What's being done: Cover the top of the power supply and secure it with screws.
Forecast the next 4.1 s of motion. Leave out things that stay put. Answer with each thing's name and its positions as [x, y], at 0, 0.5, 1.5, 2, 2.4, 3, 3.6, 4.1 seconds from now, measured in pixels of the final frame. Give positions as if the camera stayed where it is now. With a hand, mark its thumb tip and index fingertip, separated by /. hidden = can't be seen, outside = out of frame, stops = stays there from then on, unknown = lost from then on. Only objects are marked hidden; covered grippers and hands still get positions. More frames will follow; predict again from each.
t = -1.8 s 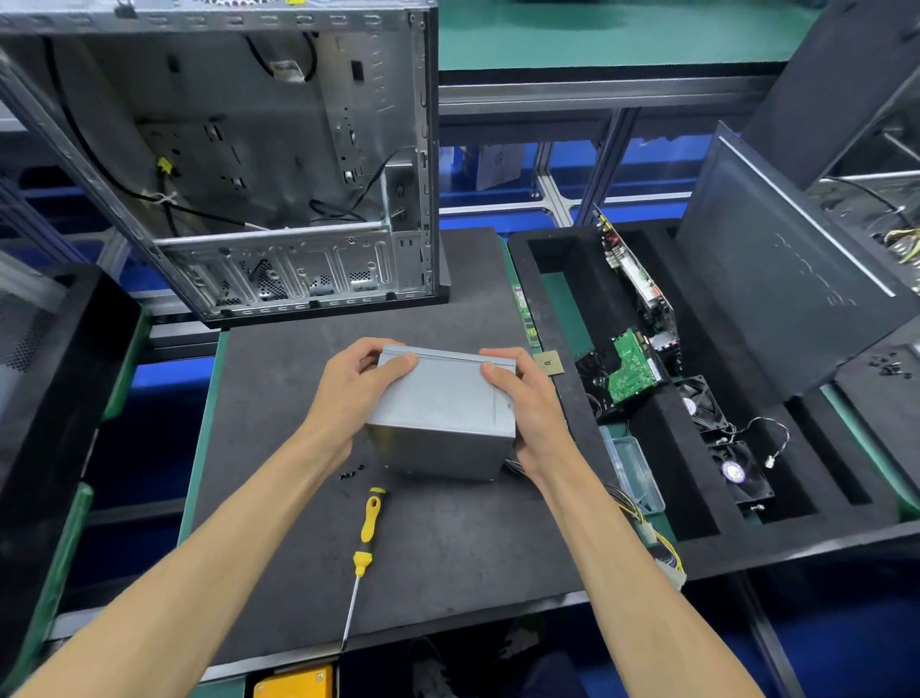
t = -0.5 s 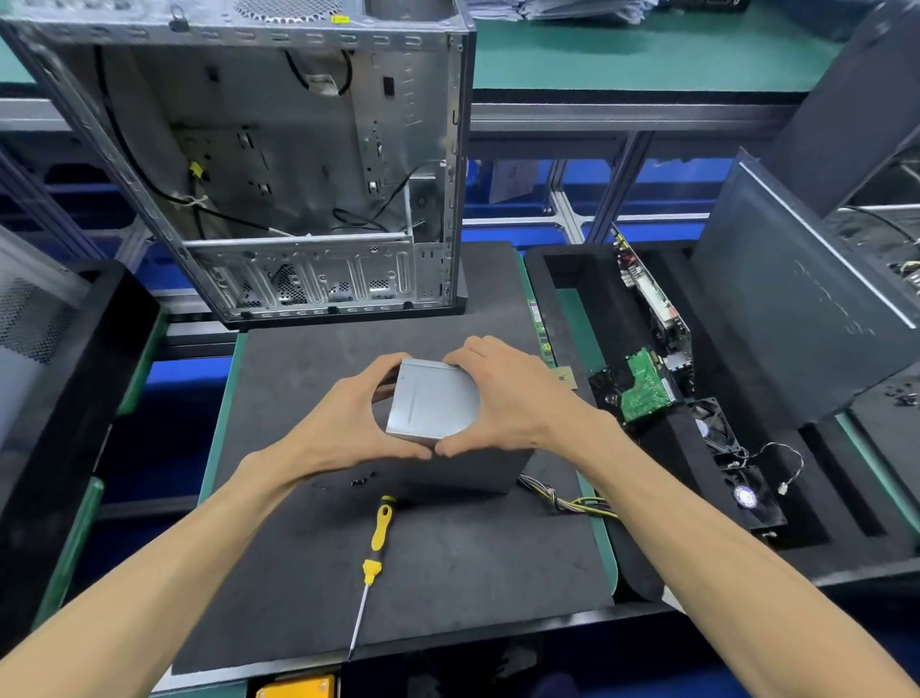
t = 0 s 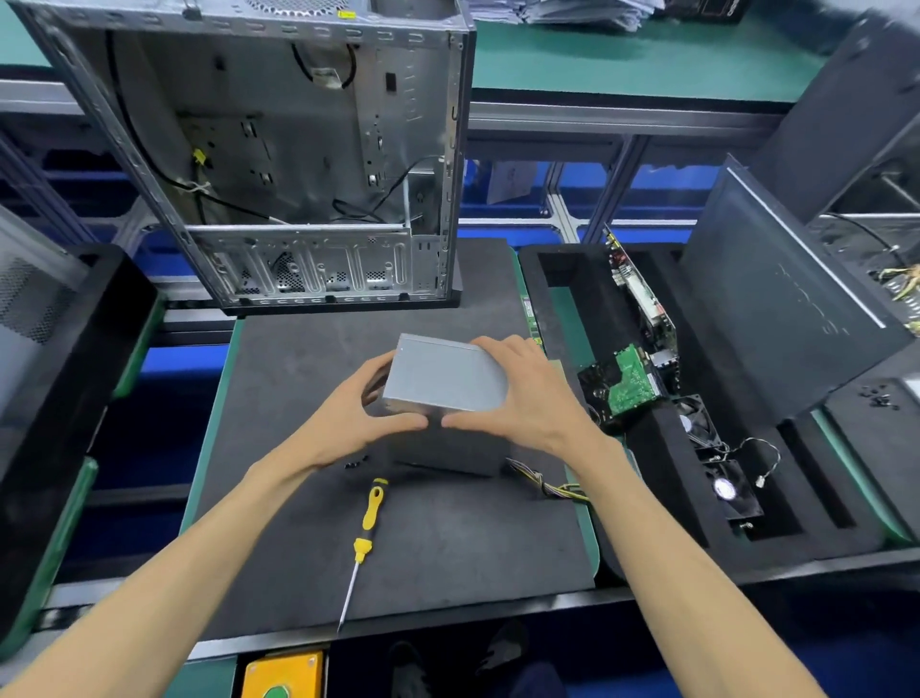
gray metal power supply with cables: [447, 399] [476, 347] [446, 380] [459, 393] stops
yellow and black screwdriver: [362, 547] [362, 547] [362, 547] [362, 547] [359, 545] [392, 404] [473, 373] [472, 379]
small black screw: hidden hidden hidden hidden hidden hidden [341, 465] [344, 433]
left hand: [427, 426]/[412, 352] [433, 426]/[424, 378] [403, 455]/[396, 483] [435, 495]/[429, 500] [383, 497]/[353, 499] [411, 425]/[408, 398] [340, 474]/[338, 470] [343, 437]/[332, 440]
right hand: [442, 422]/[464, 354] [518, 311]/[513, 330] [491, 360]/[481, 376] [502, 371]/[513, 413] [499, 363]/[496, 358] [393, 383]/[408, 394] [495, 348]/[504, 366] [497, 349]/[502, 363]

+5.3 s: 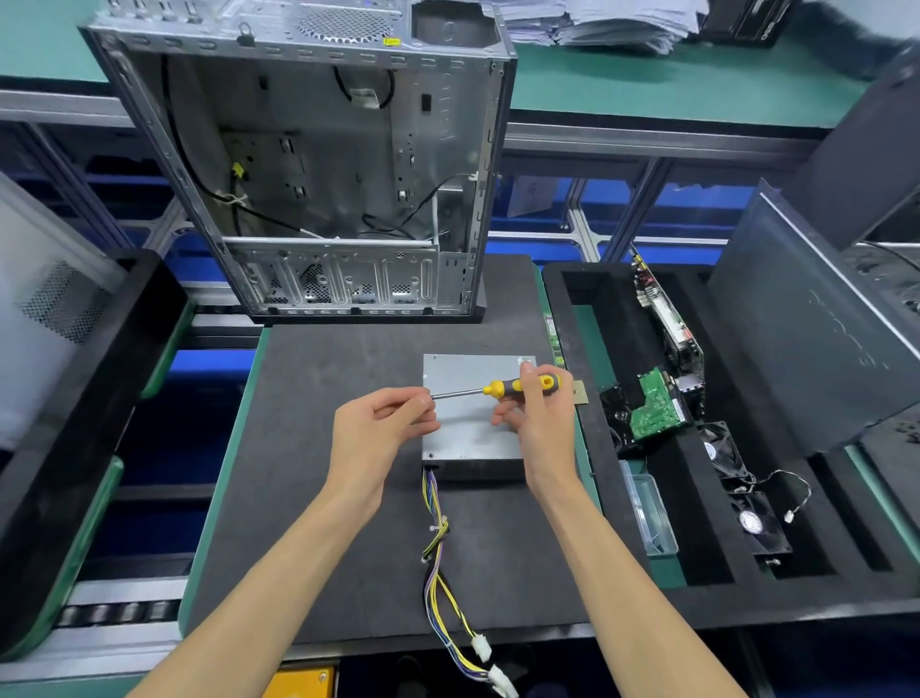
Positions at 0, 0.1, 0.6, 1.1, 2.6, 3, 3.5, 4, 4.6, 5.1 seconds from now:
yellow and black screwdriver: [494, 389] [495, 386] [514, 368] [485, 325] [422, 291] [422, 292] [431, 293] [430, 292] [425, 301] [416, 299]
small black screw: [433, 397] [434, 395] [459, 358] [435, 351] stops
left hand: [422, 401]/[428, 400] [424, 398]/[429, 398] [426, 348]/[432, 357] [443, 371]/[445, 365] [444, 368]/[442, 367] stops
right hand: [525, 363]/[527, 373] [526, 362]/[528, 373] [532, 378]/[542, 377] [508, 326]/[530, 309] [436, 276]/[408, 253] [418, 278]/[422, 266] [440, 271]/[426, 234] [441, 266]/[409, 267] [421, 266]/[427, 270] [434, 266]/[406, 264]

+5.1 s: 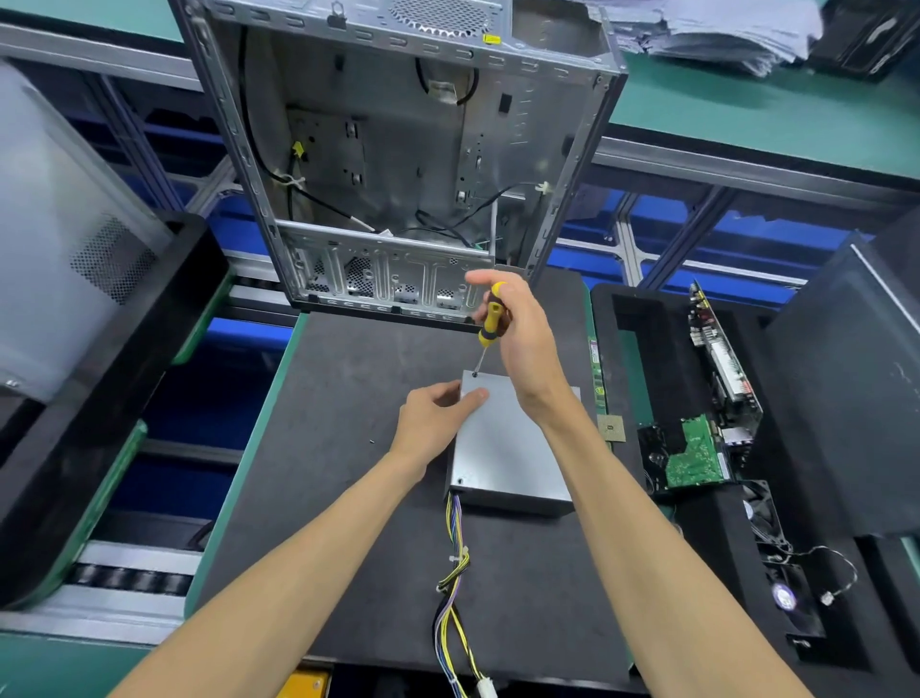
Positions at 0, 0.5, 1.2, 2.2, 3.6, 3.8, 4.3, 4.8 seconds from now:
yellow and black screwdriver: [487, 334] [484, 337] [483, 340] [490, 338] [549, 419] [551, 417] [582, 440] [633, 463]
small black screw: hidden hidden hidden [415, 467] [484, 430] [486, 428] [523, 436] [592, 492]
left hand: [483, 389]/[475, 384] [392, 399]/[405, 404] [388, 483]/[400, 484] [413, 470]/[423, 475] [475, 436]/[477, 430] [479, 436]/[480, 430] [512, 437]/[521, 438] [583, 490]/[586, 493]
right hand: [497, 287]/[467, 280] [478, 287]/[477, 288] [486, 293]/[455, 291] [503, 293]/[469, 287] [595, 398]/[582, 403] [597, 398]/[584, 402] [627, 424]/[618, 432] [662, 402]/[636, 437]

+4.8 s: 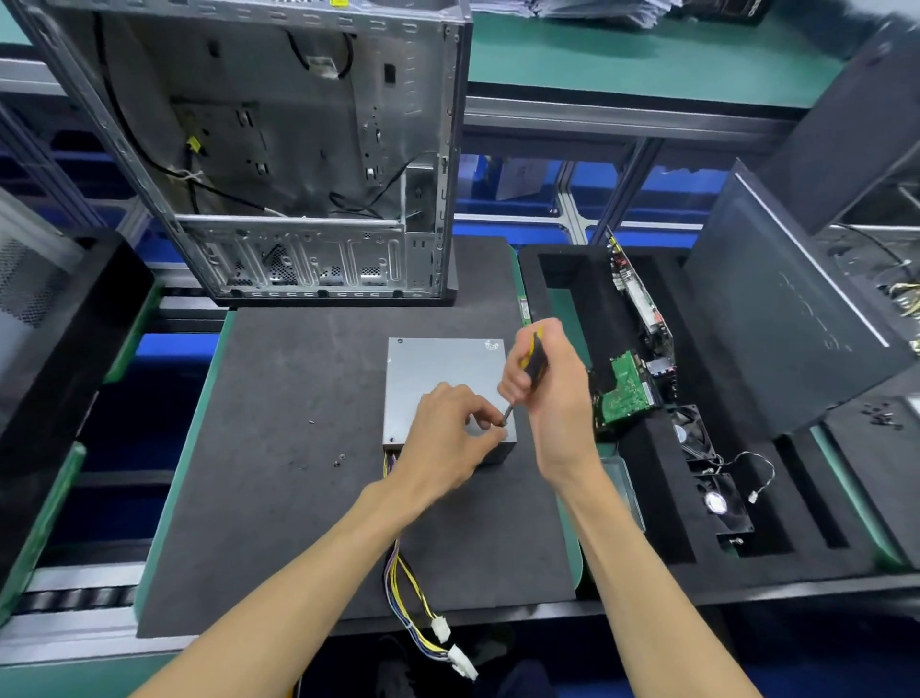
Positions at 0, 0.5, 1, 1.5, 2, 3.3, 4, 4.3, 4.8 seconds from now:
yellow and black screwdriver: [523, 384] [561, 382] [560, 394] [553, 391] [563, 380] [513, 394] [529, 395] [540, 388] [529, 383]
small black screw: [503, 423] [517, 419] [493, 411] [493, 397] [510, 412] [504, 439] hidden hidden hidden
left hand: [506, 428]/[507, 429] [492, 426]/[499, 427] [487, 417]/[494, 410] [486, 403]/[493, 399] [484, 415]/[490, 405] [470, 402]/[488, 404] [524, 411]/[528, 423] [524, 413]/[531, 406] [521, 419]/[528, 407]
right hand: [542, 324]/[523, 360] [606, 331]/[578, 362] [624, 364]/[600, 377] [618, 371]/[600, 380] [628, 327]/[594, 355] [521, 345]/[484, 353] [533, 342]/[502, 349] [522, 354]/[531, 363] [509, 357]/[517, 356]

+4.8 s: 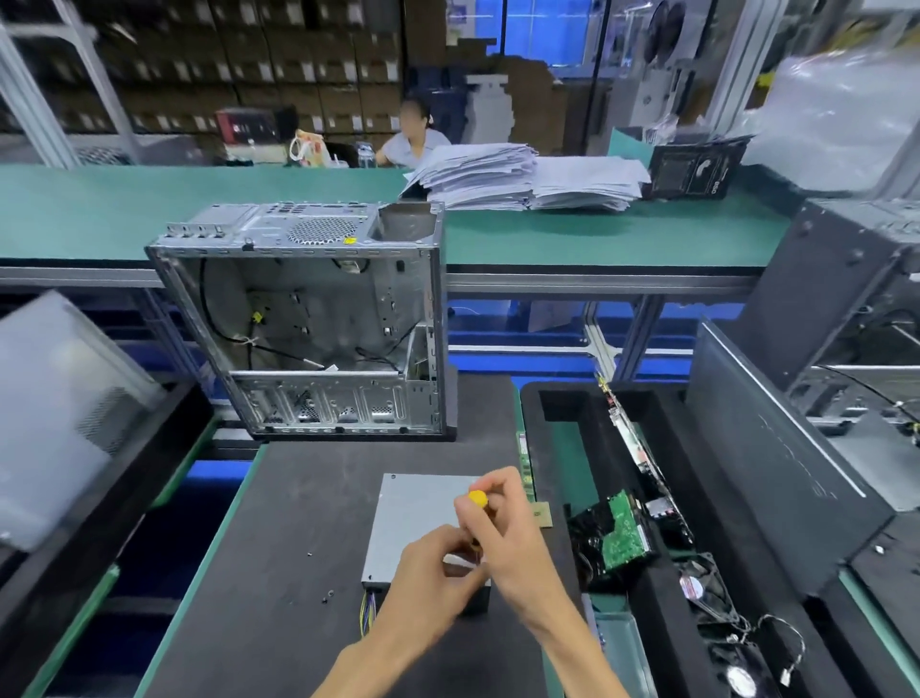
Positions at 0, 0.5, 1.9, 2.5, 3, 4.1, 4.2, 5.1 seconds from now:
yellow and black screwdriver: [476, 525] [486, 534] [477, 547] [483, 547] [485, 540] [483, 536] [486, 543] [468, 546]
left hand: [486, 561]/[494, 548] [487, 560]/[489, 550] [479, 557]/[491, 553] [486, 555]/[501, 557] [485, 549]/[497, 552] [478, 562]/[494, 568] [481, 559]/[494, 560] [467, 575]/[480, 578]
right hand: [456, 500]/[467, 498] [474, 487]/[466, 497] [467, 506]/[458, 504] [483, 505]/[453, 499] [483, 497]/[460, 494] [475, 499]/[461, 516] [477, 504]/[469, 523] [451, 516]/[445, 543]

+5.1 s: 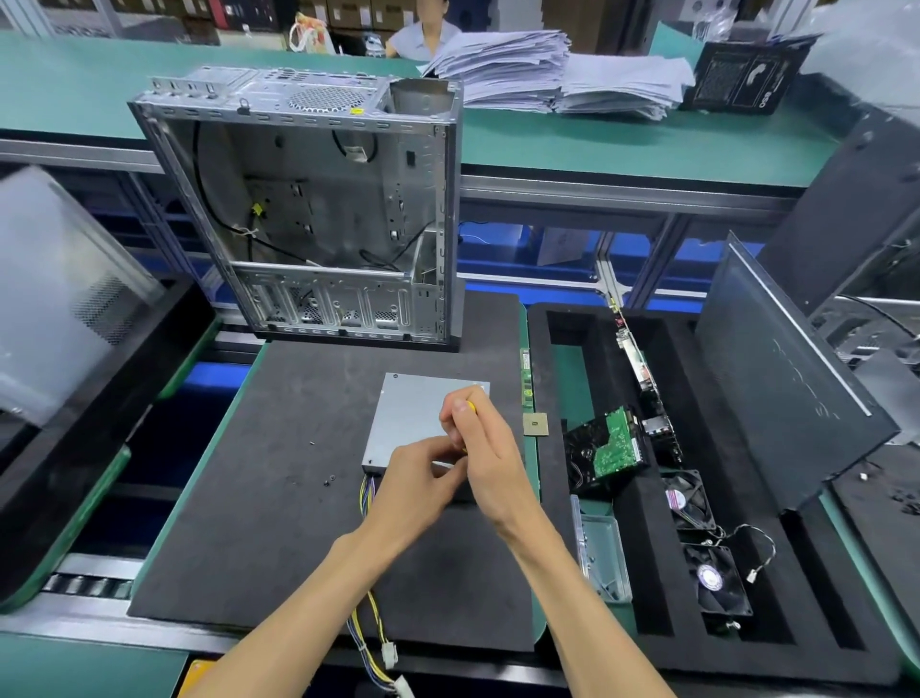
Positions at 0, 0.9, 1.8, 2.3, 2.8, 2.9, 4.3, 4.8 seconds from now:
yellow and black screwdriver: [467, 432] [452, 428] [444, 389] [400, 321] [394, 323] [394, 323] [381, 325] [377, 325]
left hand: [463, 465]/[476, 468] [453, 465]/[472, 460] [392, 397]/[382, 374] [396, 389]/[396, 370] stops
right hand: [452, 404]/[444, 427] [425, 410]/[438, 432] [459, 338]/[461, 366] [410, 282]/[403, 302] [395, 286]/[393, 309] [391, 287]/[391, 310] [378, 281]/[374, 290] [378, 287]/[357, 281]

